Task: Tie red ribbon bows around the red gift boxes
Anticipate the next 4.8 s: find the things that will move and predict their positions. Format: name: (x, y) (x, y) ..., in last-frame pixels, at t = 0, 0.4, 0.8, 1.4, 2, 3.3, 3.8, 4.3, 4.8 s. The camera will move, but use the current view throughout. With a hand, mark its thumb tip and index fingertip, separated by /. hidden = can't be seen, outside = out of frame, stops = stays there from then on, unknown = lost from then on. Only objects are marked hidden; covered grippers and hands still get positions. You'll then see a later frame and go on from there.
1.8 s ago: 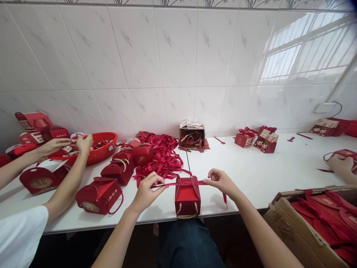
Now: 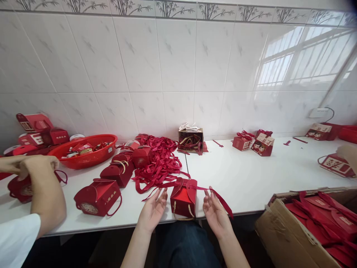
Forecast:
red gift box with cream rope handles: (184, 198) (184, 199) (183, 199) (185, 201) (185, 201) (185, 201) (186, 202) (192, 204) (193, 203)
red satin ribbon: (185, 185) (185, 187) (185, 183) (186, 185) (187, 187) (187, 187) (187, 186) (192, 186) (193, 182)
left hand: (160, 192)/(161, 189) (155, 188)/(156, 188) (150, 170)/(149, 166) (156, 163)/(157, 157) (170, 186)/(172, 185) (154, 177)/(157, 181) (149, 163)/(148, 163) (171, 149)/(169, 146) (179, 145)/(180, 150)
right hand: (212, 194)/(211, 190) (216, 189)/(216, 192) (221, 169)/(220, 168) (214, 146)/(211, 145) (227, 166)/(226, 166) (233, 170)/(233, 169) (230, 165)/(230, 165) (216, 145)/(213, 147) (203, 144)/(203, 145)

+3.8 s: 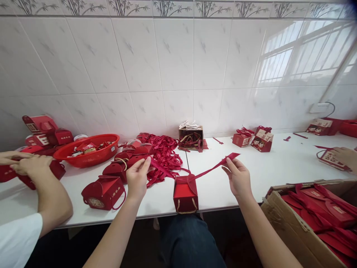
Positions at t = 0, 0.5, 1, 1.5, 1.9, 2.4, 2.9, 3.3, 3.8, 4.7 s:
red gift box with cream rope handles: (185, 194) (191, 194) (192, 193) (191, 192) (191, 192) (191, 192) (191, 192) (191, 192) (191, 194) (192, 198)
red satin ribbon: (186, 179) (191, 178) (192, 175) (191, 164) (188, 165) (189, 171) (189, 169) (191, 179) (190, 182) (191, 183)
left hand: (150, 159)/(150, 159) (170, 144)/(169, 142) (178, 140)/(179, 145) (189, 155)/(188, 160) (183, 155)/(187, 161) (179, 166)/(181, 161) (188, 165)/(193, 172) (144, 183)/(150, 184) (183, 182)/(178, 184) (188, 186)/(195, 185)
right hand: (227, 159)/(228, 160) (213, 140)/(211, 142) (200, 139)/(201, 140) (192, 151)/(188, 152) (193, 161)/(184, 160) (204, 163)/(200, 161) (200, 169)/(189, 167) (236, 172)/(234, 173) (200, 181)/(198, 174) (189, 185)/(189, 187)

